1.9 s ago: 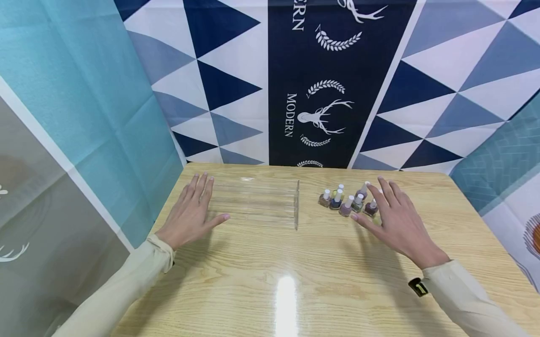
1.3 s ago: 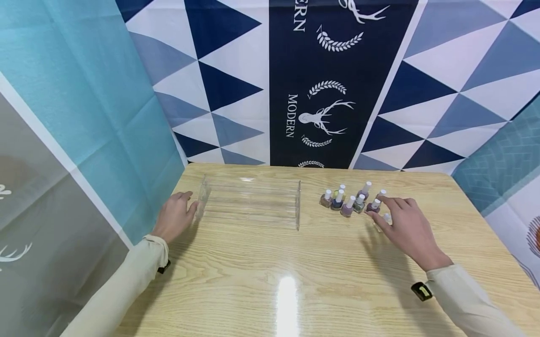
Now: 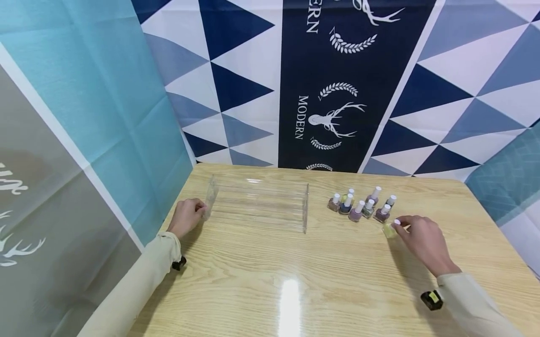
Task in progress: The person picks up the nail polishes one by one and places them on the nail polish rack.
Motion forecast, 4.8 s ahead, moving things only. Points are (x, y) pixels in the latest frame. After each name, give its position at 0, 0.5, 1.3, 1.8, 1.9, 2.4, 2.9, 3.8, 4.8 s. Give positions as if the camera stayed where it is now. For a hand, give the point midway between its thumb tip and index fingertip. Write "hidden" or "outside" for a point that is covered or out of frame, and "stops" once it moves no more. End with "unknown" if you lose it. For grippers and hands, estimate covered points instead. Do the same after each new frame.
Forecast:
pale yellow nail polish bottle: (391, 228) (388, 228) (382, 228) (377, 228) (374, 228) (365, 224) (356, 221) (338, 214) (321, 206)
right hand: (404, 223) (401, 224) (395, 223) (388, 224) (386, 223) (378, 220) (368, 217) (350, 209) (332, 200)

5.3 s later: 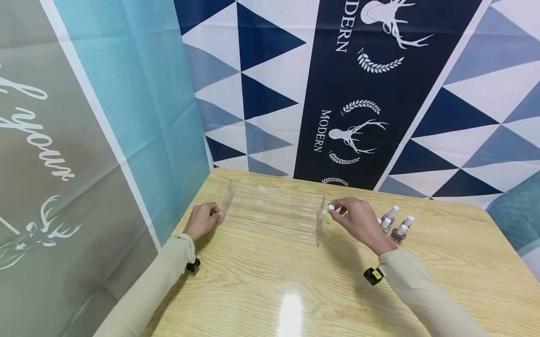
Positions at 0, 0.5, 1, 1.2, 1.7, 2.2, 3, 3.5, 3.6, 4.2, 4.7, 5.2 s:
pale yellow nail polish bottle: (327, 214) (320, 210) (312, 207) (309, 206) (297, 202) (288, 199) (271, 196) (264, 192) (262, 191) (254, 189) (248, 187) (243, 184)
right hand: (339, 209) (331, 204) (323, 201) (319, 200) (309, 197) (298, 195) (280, 191) (274, 187) (272, 186) (264, 184) (258, 181) (252, 179)

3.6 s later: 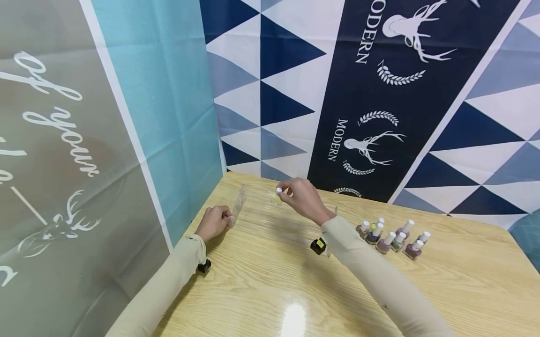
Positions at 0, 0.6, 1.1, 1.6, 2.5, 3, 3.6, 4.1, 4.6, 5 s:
pale yellow nail polish bottle: (276, 197) (268, 194) (262, 192) (257, 189) (251, 190) stops
right hand: (286, 192) (278, 190) (272, 186) (266, 184) (259, 186) (258, 187) (265, 183) (291, 185) (308, 188) (323, 196)

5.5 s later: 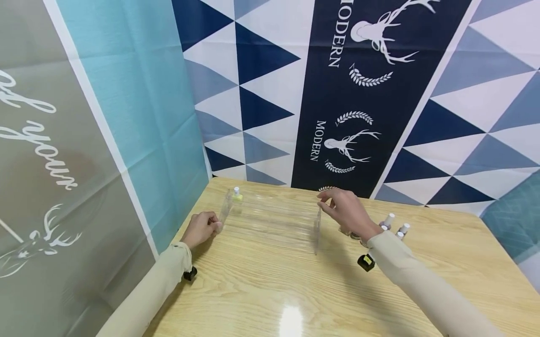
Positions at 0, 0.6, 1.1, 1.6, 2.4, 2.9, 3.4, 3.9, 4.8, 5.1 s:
mauve nail polish bottle: (367, 237) (367, 237) (367, 237) (367, 237) (369, 238) (368, 238) (367, 236) (365, 234) (358, 232) (357, 230)
right hand: (327, 202) (352, 214) (369, 223) (377, 229) (382, 228) (382, 229) (381, 228) (378, 228) (374, 225) (371, 222)

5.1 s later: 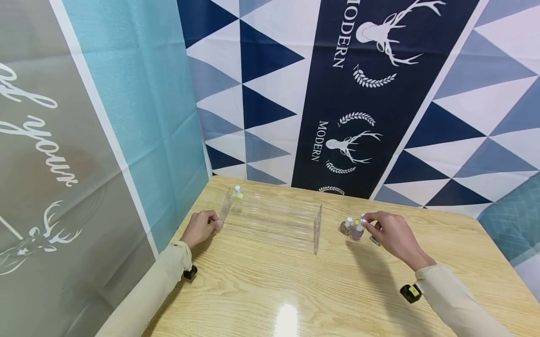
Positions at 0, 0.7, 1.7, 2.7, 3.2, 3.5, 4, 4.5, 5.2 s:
mauve nail polish bottle: (358, 230) (350, 225) (338, 216) (324, 208) (316, 206) (311, 204) (301, 202) (296, 201) (288, 201)
right hand: (372, 223) (363, 217) (351, 208) (336, 200) (327, 198) (322, 196) (312, 195) (306, 193) (298, 193)

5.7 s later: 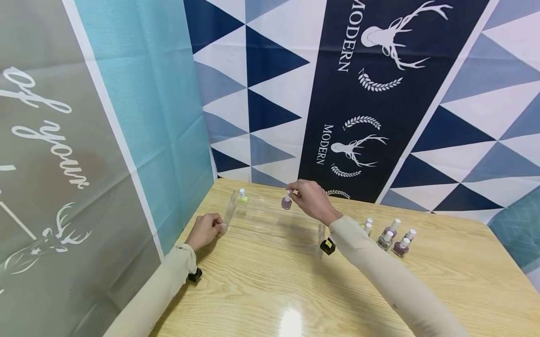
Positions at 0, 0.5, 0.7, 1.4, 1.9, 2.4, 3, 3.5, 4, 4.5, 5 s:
right hand: (296, 193) (292, 193) (290, 193) (287, 195) (289, 195) (316, 196) (355, 205) (376, 217) (376, 224) stops

